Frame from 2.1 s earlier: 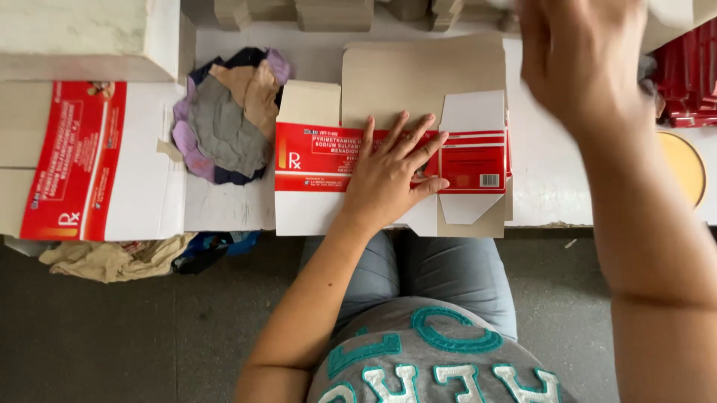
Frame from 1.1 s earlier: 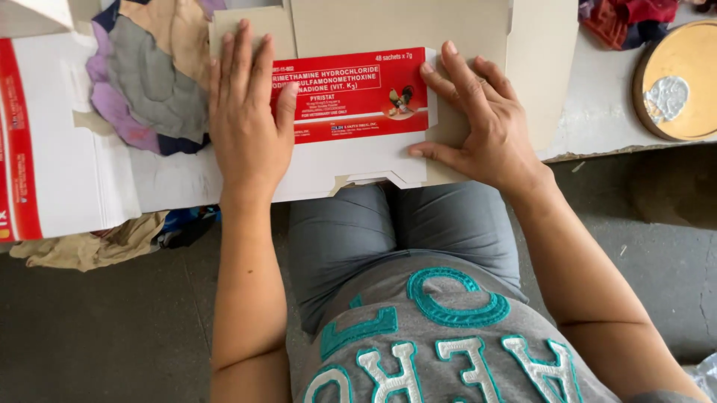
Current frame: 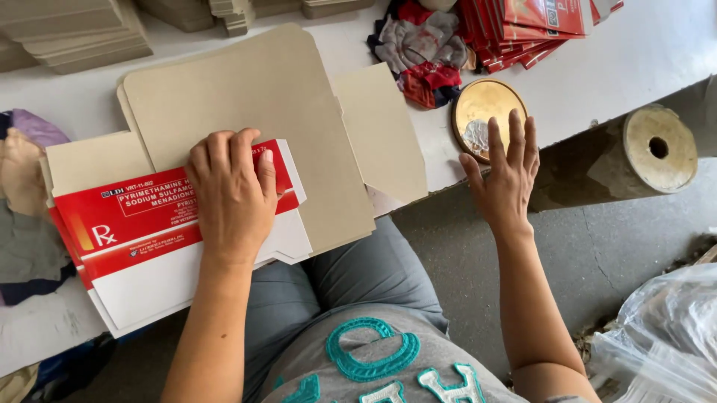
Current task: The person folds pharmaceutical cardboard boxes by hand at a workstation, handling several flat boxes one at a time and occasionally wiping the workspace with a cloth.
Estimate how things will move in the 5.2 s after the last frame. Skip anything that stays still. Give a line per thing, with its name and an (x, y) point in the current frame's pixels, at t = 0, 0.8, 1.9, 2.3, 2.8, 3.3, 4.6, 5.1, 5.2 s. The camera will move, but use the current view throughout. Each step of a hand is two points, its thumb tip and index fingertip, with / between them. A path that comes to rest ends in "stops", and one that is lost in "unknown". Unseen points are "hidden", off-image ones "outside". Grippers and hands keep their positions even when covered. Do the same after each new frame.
red and white cardboard medicine box: (241, 179) (244, 173) (240, 181) (240, 179) (242, 182) (239, 182) (226, 189) stops
right hand: (463, 155)/(491, 120) (338, 183)/(328, 148) (327, 218)/(290, 202) (326, 219)/(285, 199) (316, 192)/(276, 170) (337, 219)/(294, 202) (283, 239)/(291, 128) stops

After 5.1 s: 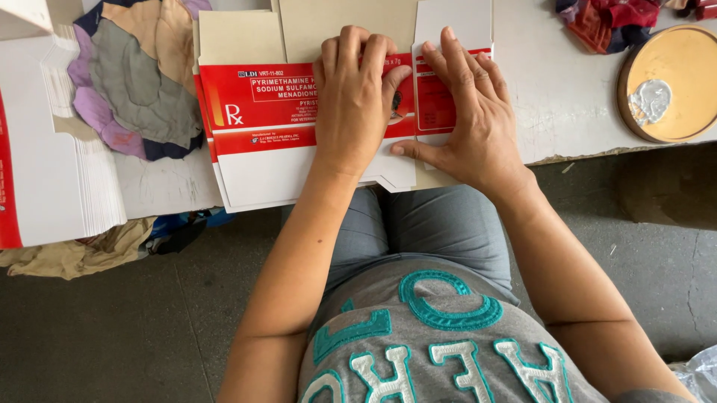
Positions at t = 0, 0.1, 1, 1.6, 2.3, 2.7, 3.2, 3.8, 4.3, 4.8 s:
red and white cardboard medicine box: (350, 95) (351, 96) (355, 92) (369, 89) (362, 91) (364, 85) (361, 88) stops
gray, tan and purple patchwork cloth: (137, 76) (137, 76) (137, 76) (150, 36) (380, 74) (378, 134) (151, 65) (142, 69) stops
left hand: (412, 67)/(392, 51) (411, 65)/(391, 51) (393, 61)/(385, 45) (212, 71)/(187, 23) (414, 121)/(414, 48) (416, 188)/(417, 123) (203, 120)/(192, 69) (397, 103)/(385, 44) (433, 131)/(424, 51) (431, 133)/(419, 58)
right hand: (388, 160)/(443, 41) (389, 159)/(444, 39) (410, 122)/(446, 39) (444, 108)/(451, 45) (440, 109)/(450, 43) (439, 105)/(451, 42) (416, 121)/(454, 39) (392, 167)/(458, 36) (402, 166)/(458, 26) outside

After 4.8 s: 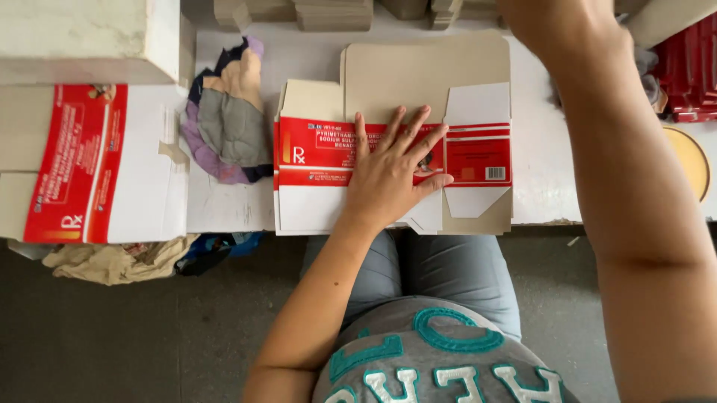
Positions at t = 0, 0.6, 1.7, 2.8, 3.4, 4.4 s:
red and white cardboard medicine box: hidden (388, 138) (407, 145) stops
left hand: (451, 182)/(444, 125) (310, 131)/(304, 96) (348, 144)/(335, 102) (418, 141)/(415, 115) (421, 140)/(417, 115) (420, 133)/(413, 120)
right hand: outside (439, 168)/(463, 113) (422, 206)/(452, 127) (441, 165)/(445, 127) (429, 168)/(442, 123) (431, 228)/(437, 183)

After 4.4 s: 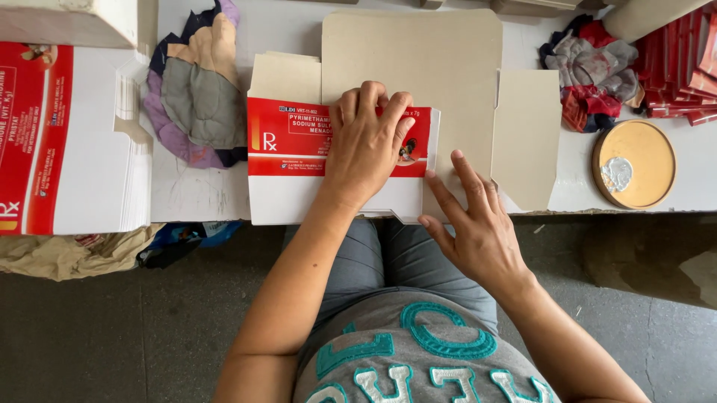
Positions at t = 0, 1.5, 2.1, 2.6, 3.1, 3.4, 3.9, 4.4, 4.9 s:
red and white cardboard medicine box: (394, 129) (381, 130) (378, 137) (378, 133) (383, 123) (379, 131) (379, 129) hidden hidden
red and white cardboard medicine box: hidden hidden hidden hidden hidden hidden hidden (387, 129) (400, 139)
left hand: (412, 120)/(406, 105) (400, 120)/(396, 105) (404, 126)/(399, 110) (424, 144)/(401, 105) (437, 181)/(426, 126) (434, 182)/(432, 107) (435, 186)/(430, 103) (327, 119)/(312, 65) (327, 117)/(317, 79)
right hand: (421, 221)/(429, 174) (509, 175)/(546, 117) (430, 165)/(449, 112) (404, 192)/(457, 101) (451, 146)/(461, 96) (448, 149)/(469, 80) unknown

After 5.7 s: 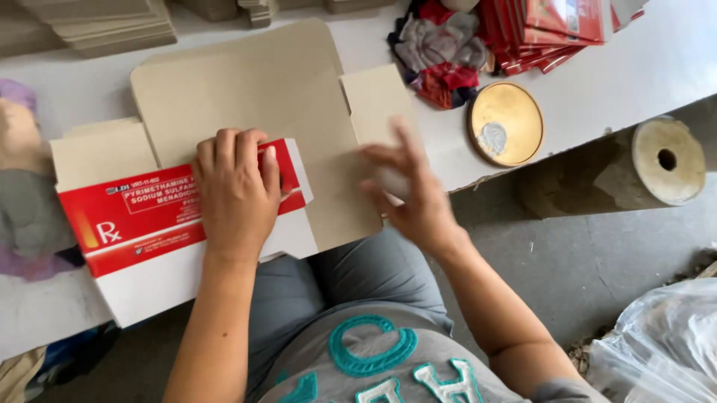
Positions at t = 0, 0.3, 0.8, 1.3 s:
red and white cardboard medicine box: (235, 174) (236, 172) (246, 168) (253, 164)
right hand: (368, 186)/(401, 123) (478, 144)/(502, 115) (482, 145)/(490, 125) (320, 172)/(290, 146)

